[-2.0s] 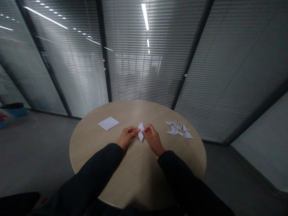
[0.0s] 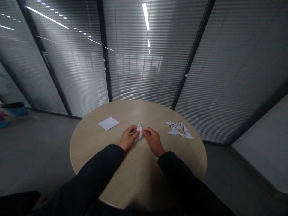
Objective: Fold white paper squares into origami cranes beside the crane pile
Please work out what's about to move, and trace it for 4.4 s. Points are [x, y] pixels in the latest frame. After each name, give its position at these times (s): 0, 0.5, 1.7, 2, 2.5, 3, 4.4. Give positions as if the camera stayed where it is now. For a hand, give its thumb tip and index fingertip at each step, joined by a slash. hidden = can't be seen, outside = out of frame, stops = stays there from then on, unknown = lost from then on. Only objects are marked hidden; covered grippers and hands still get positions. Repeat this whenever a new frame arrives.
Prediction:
white folded paper crane: [140, 131] [140, 132] [143, 132] [141, 133] [143, 134] [142, 137] [140, 136]

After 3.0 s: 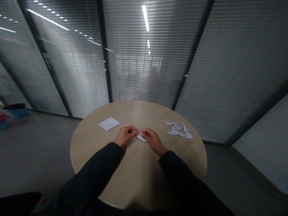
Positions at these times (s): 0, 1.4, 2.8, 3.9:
white folded paper crane: [141, 137] [140, 136] [140, 131] [143, 130]
left hand: [140, 134]/[138, 133] [137, 128]/[138, 125] [143, 133]/[142, 133] [143, 133]/[144, 137]

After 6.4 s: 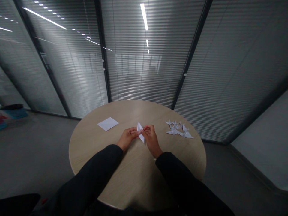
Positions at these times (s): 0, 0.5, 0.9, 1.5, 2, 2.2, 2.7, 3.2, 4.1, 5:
left hand: [143, 132]/[143, 131] [142, 132]/[141, 133] [138, 129]/[136, 125] [137, 129]/[136, 128] [141, 132]/[142, 132] [142, 133]/[142, 135] [141, 133]/[142, 135] [138, 131]/[141, 132] [138, 131]/[139, 127] [141, 133]/[140, 133]

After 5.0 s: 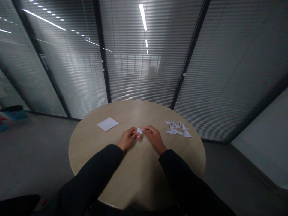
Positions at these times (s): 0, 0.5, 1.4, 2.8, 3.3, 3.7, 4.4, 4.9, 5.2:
left hand: [141, 133]/[139, 133] [141, 135]/[141, 129] [141, 135]/[139, 137] [139, 131]/[139, 127] [139, 131]/[139, 129] [142, 136]/[141, 129] [139, 132]/[135, 123] [141, 134]/[139, 125] [140, 133]/[140, 132]

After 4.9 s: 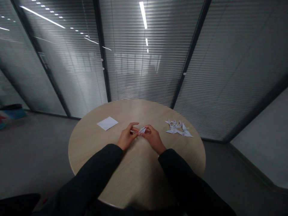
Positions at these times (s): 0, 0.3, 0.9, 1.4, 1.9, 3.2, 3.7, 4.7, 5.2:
left hand: [141, 133]/[139, 124] [141, 133]/[140, 131] [139, 132]/[139, 133] [141, 132]/[139, 131] [140, 131]/[140, 130] [139, 130]/[139, 130] [138, 130]/[136, 129] [140, 131]/[140, 131] [140, 131]/[140, 132]
right hand: [139, 133]/[142, 130] [140, 133]/[141, 131] [142, 131]/[141, 130] [141, 131]/[141, 128] [141, 132]/[139, 130] [144, 132]/[142, 134] [143, 131]/[142, 132] stops

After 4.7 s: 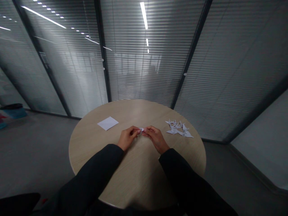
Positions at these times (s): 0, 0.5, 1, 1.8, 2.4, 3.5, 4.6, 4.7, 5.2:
left hand: [141, 131]/[140, 131] [141, 131]/[140, 132] [138, 131]/[139, 130] [140, 130]/[137, 129] [141, 131]/[139, 135] [143, 133]/[143, 139] [140, 132]/[139, 138] [140, 132]/[139, 138] [140, 130]/[138, 133]
right hand: [144, 129]/[144, 130] [144, 130]/[144, 130] [143, 130]/[144, 131] [146, 128]/[148, 128] [141, 132]/[142, 134] [144, 132]/[144, 135] stops

